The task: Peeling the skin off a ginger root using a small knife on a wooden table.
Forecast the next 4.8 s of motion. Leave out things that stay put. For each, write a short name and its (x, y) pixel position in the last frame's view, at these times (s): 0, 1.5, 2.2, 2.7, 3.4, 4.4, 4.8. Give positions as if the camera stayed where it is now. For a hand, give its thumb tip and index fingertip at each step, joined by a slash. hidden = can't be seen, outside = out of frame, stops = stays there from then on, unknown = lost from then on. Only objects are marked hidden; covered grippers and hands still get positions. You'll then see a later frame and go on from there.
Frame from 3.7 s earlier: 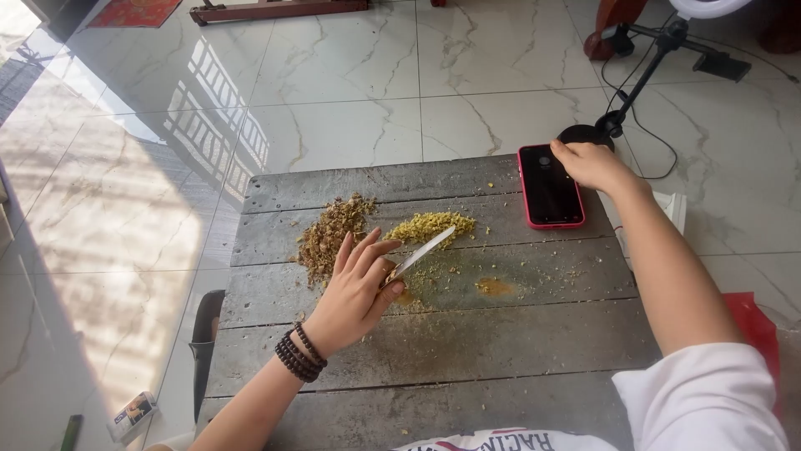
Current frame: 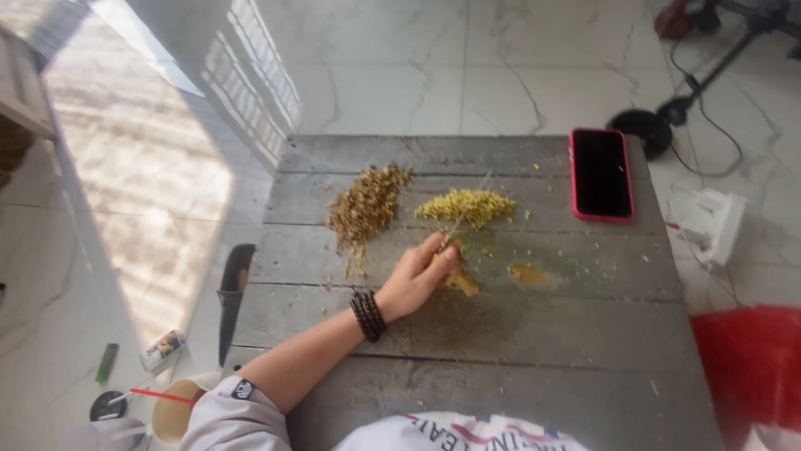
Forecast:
small knife with yellow handle: (453, 231) (487, 264) (495, 270) stops
ginger root: (462, 279) (486, 259) (493, 280) stops
left hand: (452, 254)/(447, 268) (458, 287)/(468, 245) (460, 294)/(481, 251) stops
right hand: (785, 260)/(782, 246) (475, 285)/(464, 272) (473, 287)/(473, 287) (474, 288)/(475, 291) (475, 288)/(477, 298) (475, 292)/(471, 286) (475, 291)/(472, 288)

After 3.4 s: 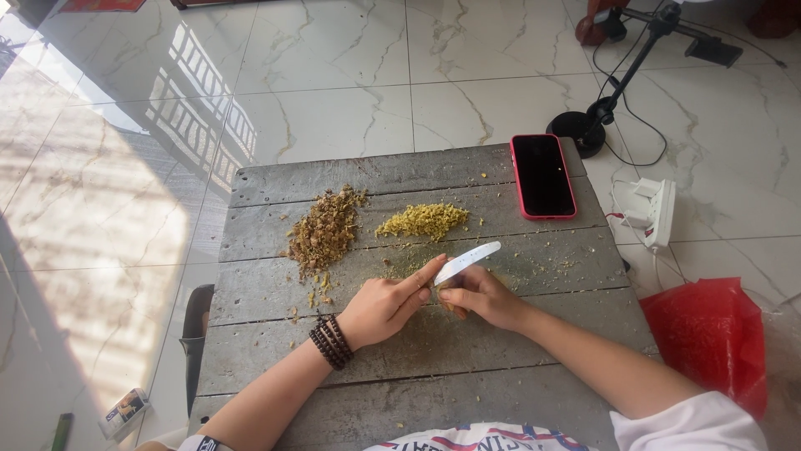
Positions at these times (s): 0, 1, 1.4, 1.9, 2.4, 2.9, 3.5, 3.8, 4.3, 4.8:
small knife with yellow handle: (453, 268) (456, 273) (453, 270) (455, 274) (451, 271) (450, 269) (451, 270) (456, 281) stops
ginger root: (451, 282) (450, 285) (449, 285) (448, 288) (453, 281) (598, 187) (581, 193) (475, 259) (462, 301) (461, 297)
left hand: (424, 296)/(441, 255) (424, 299)/(443, 257) (423, 299)/(443, 257) (424, 300)/(443, 257) (423, 298)/(431, 248) (425, 297)/(426, 242) (424, 303)/(430, 249) (426, 308)/(435, 254) (428, 305)/(448, 264) (429, 304)/(452, 269)
right hand: (441, 292)/(445, 301) (442, 296)/(439, 290) (442, 295)/(440, 292) (442, 296)/(441, 292) (453, 293)/(451, 293) (584, 191)/(589, 184) (559, 202)/(563, 194) (470, 278)/(463, 269) (440, 318)/(449, 310) (440, 305)/(452, 315)

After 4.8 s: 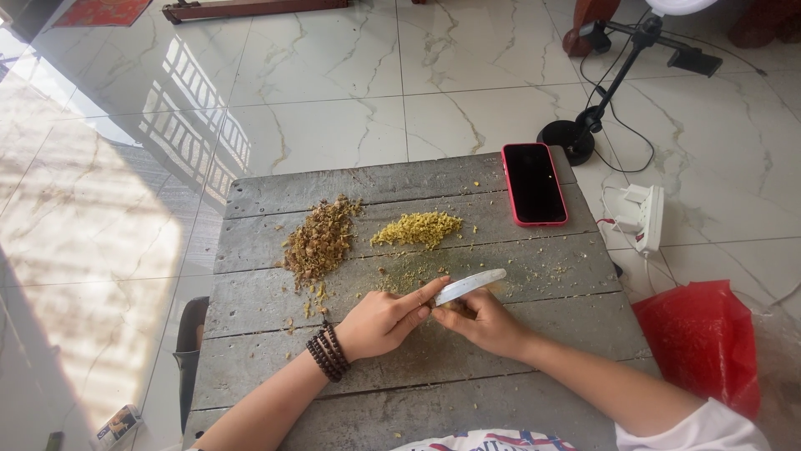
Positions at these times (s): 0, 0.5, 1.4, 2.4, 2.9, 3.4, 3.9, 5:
small knife with yellow handle: (456, 291) (459, 300) (447, 274) (438, 261) (450, 278) (443, 268) (445, 270) (443, 259)
ginger root: (456, 304) (451, 297) (439, 264) (442, 267) (442, 264) (439, 259) (435, 259) (443, 268)
left hand: (425, 312)/(446, 277) (428, 319)/(449, 277) (421, 301)/(430, 249) (413, 294)/(425, 254) (423, 304)/(431, 251) (418, 298)/(425, 247) (420, 299)/(421, 244) (415, 294)/(422, 246)
right hand: (435, 313)/(447, 323) (434, 317)/(445, 320) (432, 289)/(428, 271) (428, 285)/(431, 285) (434, 293)/(431, 277) (425, 290)/(419, 276) (427, 297)/(418, 243) (421, 278)/(415, 254)

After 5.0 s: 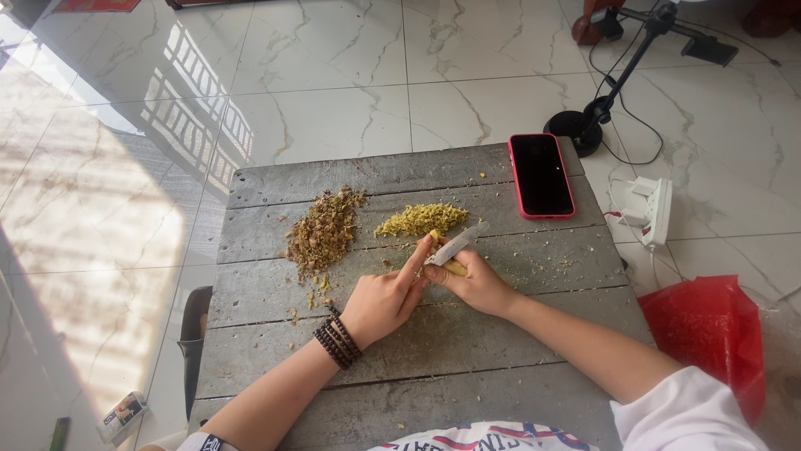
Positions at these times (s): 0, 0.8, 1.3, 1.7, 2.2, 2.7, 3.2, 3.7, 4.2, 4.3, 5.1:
small knife with yellow handle: (448, 251) (453, 262) stops
right hand: (426, 270)/(420, 245) (425, 285)/(424, 248) (426, 292)/(421, 234) (428, 292)/(421, 246) (428, 283)/(426, 254) (427, 287)/(422, 254) (426, 290)/(421, 247) (427, 286)/(425, 244) (427, 280)/(423, 251) (428, 279)/(424, 254) (427, 288)/(424, 262)

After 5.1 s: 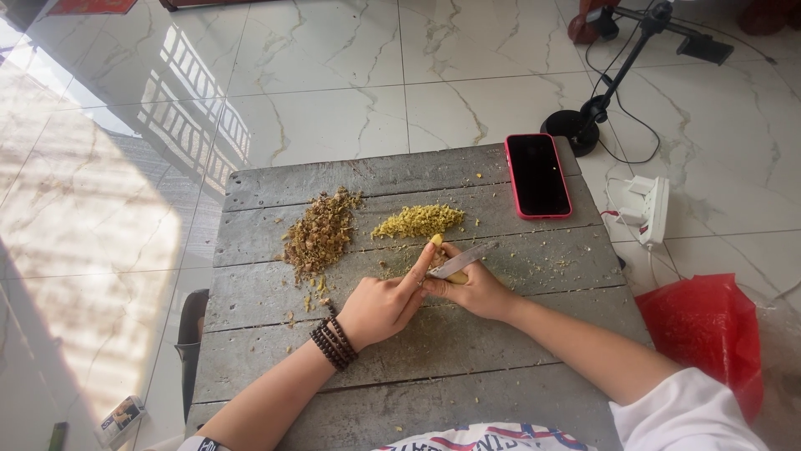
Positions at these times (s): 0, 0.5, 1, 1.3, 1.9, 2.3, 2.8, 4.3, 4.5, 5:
small knife with yellow handle: (453, 264) (453, 265) (449, 252) (451, 256) (449, 256) (448, 249) (445, 245) (446, 248) (424, 232) (443, 250)
ginger root: (447, 261) (446, 258) (447, 260) (445, 257) (445, 256) (443, 256) (445, 257) (445, 265) (478, 231) (555, 195)
left hand: (420, 295)/(435, 245) (418, 296)/(433, 244) (417, 289)/(431, 240) (418, 288)/(433, 243) (419, 288)/(433, 241) (421, 285)/(435, 240) (418, 284)/(432, 241) (418, 281)/(428, 238) (406, 272)/(411, 234) (418, 281)/(427, 244)
right hand: (424, 290)/(421, 263) (421, 291)/(420, 266) (425, 276)/(423, 270) (425, 280)/(421, 273) (425, 279)/(423, 278) (426, 271)/(427, 278) (428, 269)/(426, 271) (430, 280)/(434, 280) (472, 244)/(461, 230) (543, 200)/(545, 177)

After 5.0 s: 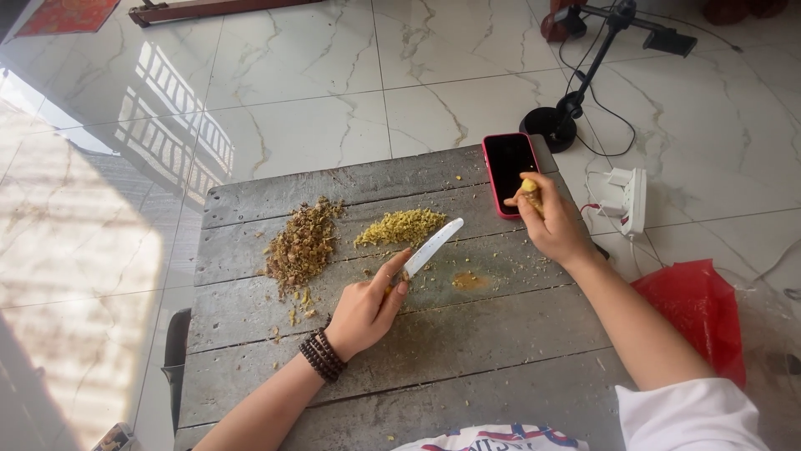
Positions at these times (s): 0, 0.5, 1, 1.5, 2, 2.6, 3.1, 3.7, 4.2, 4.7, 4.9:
small knife with yellow handle: (424, 254) (428, 257) (430, 257) (429, 257) (477, 297) (512, 255) (512, 254) (523, 247) (526, 259) stops
ginger root: (532, 193) (533, 194) (575, 176) (523, 147) (514, 134) (501, 140) stops
smartphone in pink case: (514, 174) (514, 174) (514, 174) (516, 176) (520, 165) (502, 160) (501, 159) (506, 159) stops
left hand: (401, 288)/(409, 250) (405, 291)/(414, 255) (407, 292)/(414, 256) (406, 291)/(413, 255) (438, 312)/(466, 271) (466, 259)/(505, 227) (466, 259)/(503, 224) (470, 258)/(508, 221) (473, 263)/(513, 231) stops
right hand: (521, 199)/(521, 176) (524, 199)/(524, 177) (562, 175)/(571, 164) (484, 165)/(535, 153) (485, 165)/(538, 137) (473, 174)/(523, 136) stops

